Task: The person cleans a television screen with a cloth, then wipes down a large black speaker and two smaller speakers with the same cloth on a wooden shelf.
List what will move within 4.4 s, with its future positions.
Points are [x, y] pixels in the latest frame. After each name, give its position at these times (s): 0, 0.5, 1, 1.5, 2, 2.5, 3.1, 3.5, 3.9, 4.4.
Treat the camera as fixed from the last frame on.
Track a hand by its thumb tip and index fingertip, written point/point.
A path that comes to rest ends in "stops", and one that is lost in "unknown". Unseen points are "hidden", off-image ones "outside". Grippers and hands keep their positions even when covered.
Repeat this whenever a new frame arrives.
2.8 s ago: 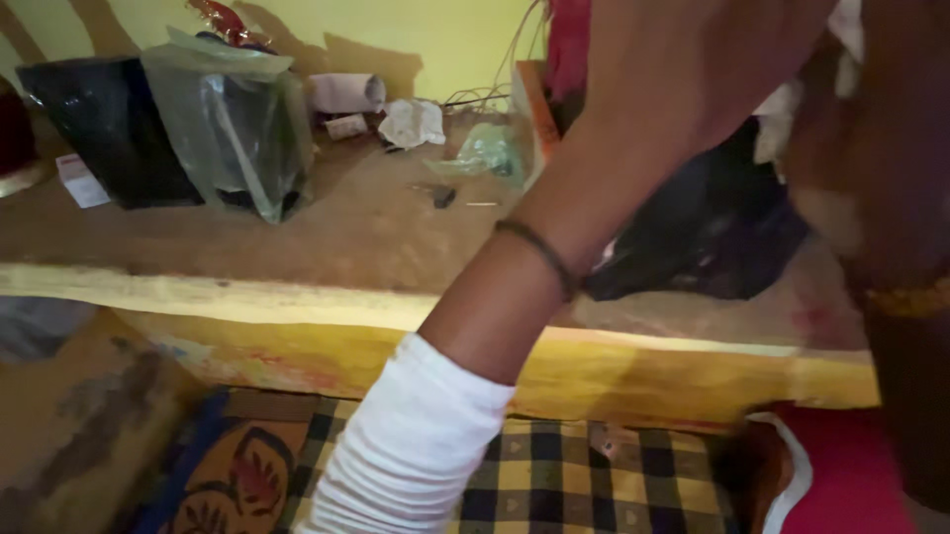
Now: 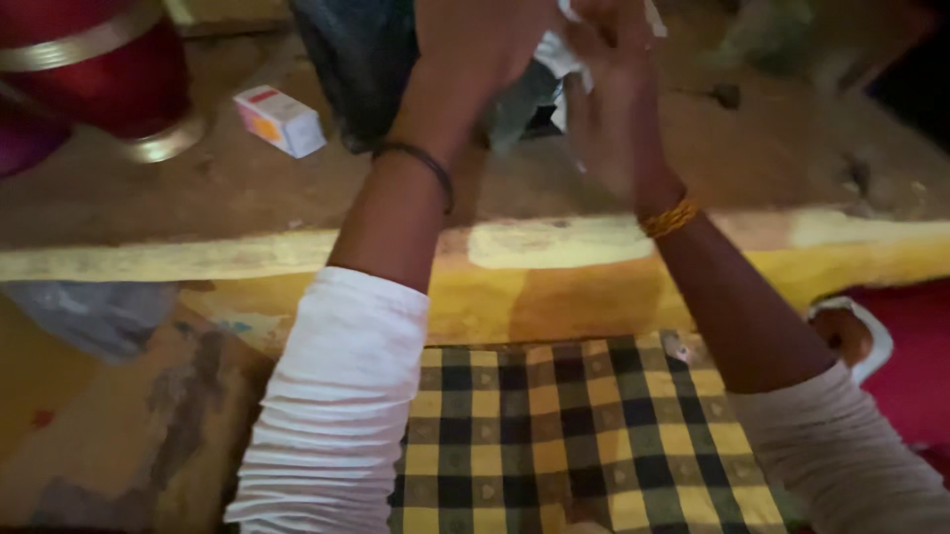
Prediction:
white cleaning cloth: [564, 52] [577, 21] outside outside outside outside outside outside outside outside
right hand: [580, 82]/[558, 18] [613, 43]/outside outside [603, 39]/outside outside unknown

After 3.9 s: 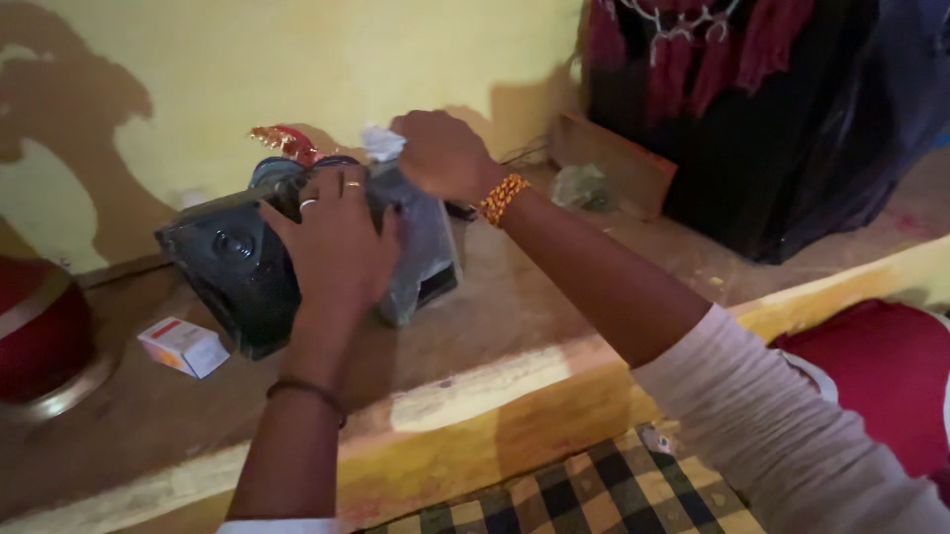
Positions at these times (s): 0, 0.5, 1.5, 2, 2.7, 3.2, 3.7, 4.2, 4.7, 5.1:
white cleaning cloth: [384, 144] [383, 149] [179, 179] [188, 203] [232, 179] [235, 196] [235, 210] [244, 198] [234, 203] [245, 195]
left hand: [394, 213]/[360, 171] [378, 202]/[320, 167] [346, 216]/[274, 206] [334, 217]/[268, 210] [297, 213]/[205, 180] [311, 225]/[147, 197] [316, 229]/[143, 193] [313, 234]/[155, 208] [314, 229]/[151, 198] [315, 228]/[156, 198]
right hand: [409, 160]/[404, 145] [400, 175]/[377, 151] [255, 176]/[229, 163] [245, 173]/[253, 180] [231, 163]/[289, 173] [233, 200]/[241, 185] [257, 206]/[283, 200] [251, 198]/[259, 192] [261, 193]/[281, 189] [268, 187]/[268, 179]

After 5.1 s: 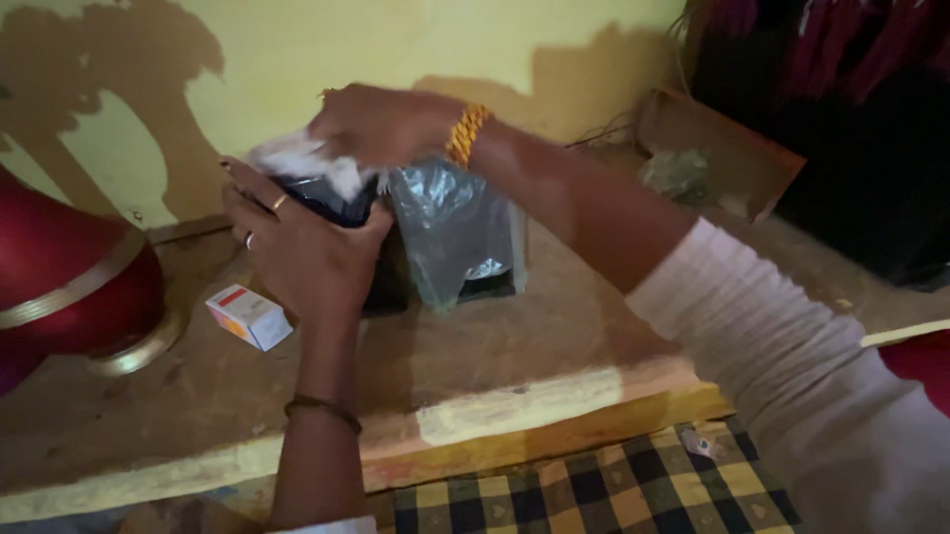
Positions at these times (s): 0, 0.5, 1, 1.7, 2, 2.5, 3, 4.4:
white cleaning cloth: [309, 162] [395, 64] [408, 86] [426, 116] [418, 87] [399, 100] [420, 116] [446, 109]
left hand: [383, 204]/[222, 163] [426, 153]/[355, 108] [447, 163]/[407, 145] [446, 166]/[401, 160] [444, 161]/[400, 156] [443, 165]/[392, 151] [439, 162]/[392, 166] [444, 159]/[397, 143]
right hand: [333, 154]/[332, 145] [410, 54]/[396, 36] unknown

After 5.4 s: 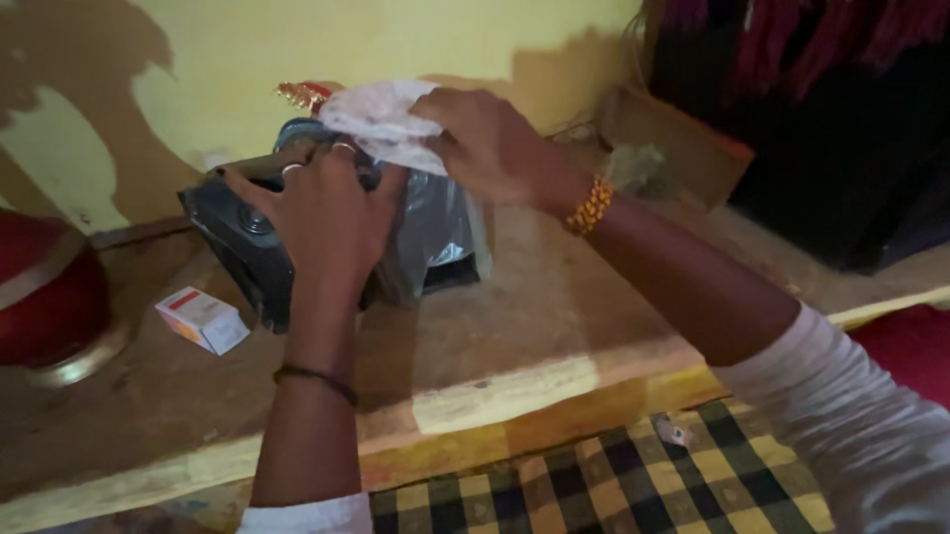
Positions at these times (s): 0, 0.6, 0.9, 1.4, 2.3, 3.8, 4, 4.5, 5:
white cleaning cloth: [386, 122] [407, 102] [402, 115] [395, 89] [362, 85] [412, 104] [349, 107] [356, 126] [359, 119]
left hand: [399, 169]/[361, 169] [402, 165]/[360, 140] [398, 168]/[354, 147] [396, 168]/[355, 142] [398, 172]/[359, 144] [403, 167]/[358, 144] [402, 173]/[353, 159] [398, 176]/[348, 192] [401, 171]/[360, 159]
right hand: [421, 131]/[416, 103] [437, 110]/[449, 101] [432, 117]/[434, 97] [417, 92]/[423, 74] [394, 83]/[394, 69] [449, 99]/[415, 92] [413, 96]/[378, 77] [416, 109]/[371, 90] [414, 121]/[373, 104]

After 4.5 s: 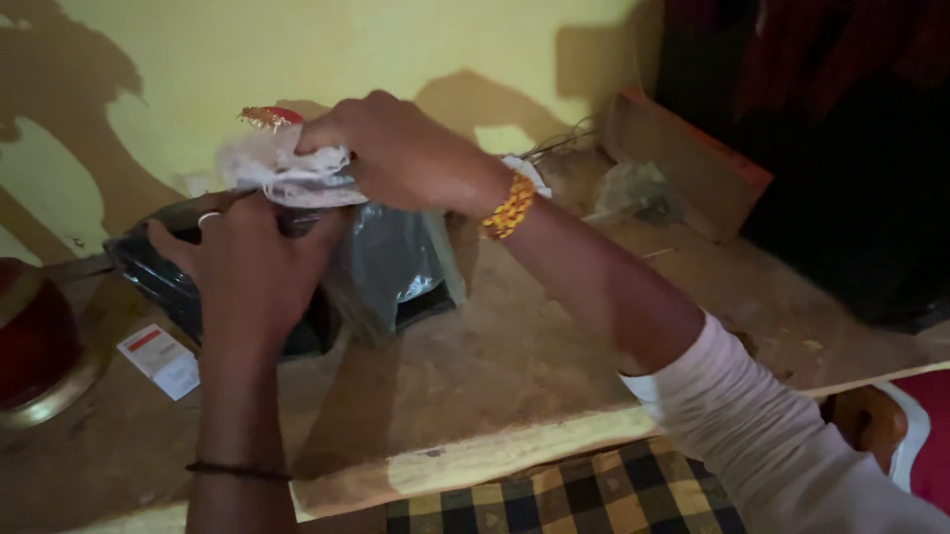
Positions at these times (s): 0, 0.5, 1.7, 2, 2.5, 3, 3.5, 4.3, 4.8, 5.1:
white cleaning cloth: [292, 165] [300, 155] [372, 124] [327, 145] [352, 139] [374, 124] [372, 113] [358, 134] [383, 126] [335, 155]
left hand: [346, 216]/[297, 231] [346, 211]/[306, 196] [345, 211]/[309, 179] [344, 212]/[304, 202] [349, 211]/[300, 187] [345, 214]/[307, 185] [346, 211]/[307, 180] [348, 213]/[306, 187] [348, 210]/[306, 180] [345, 218]/[306, 210]
right hand: [361, 141]/[307, 124] [363, 153]/[316, 137] [406, 113]/[387, 98] [370, 138]/[348, 120] [386, 138]/[368, 126] [396, 115]/[380, 101] [401, 104]/[382, 82] [390, 138]/[379, 124] [403, 124]/[393, 106] [370, 141]/[354, 122]

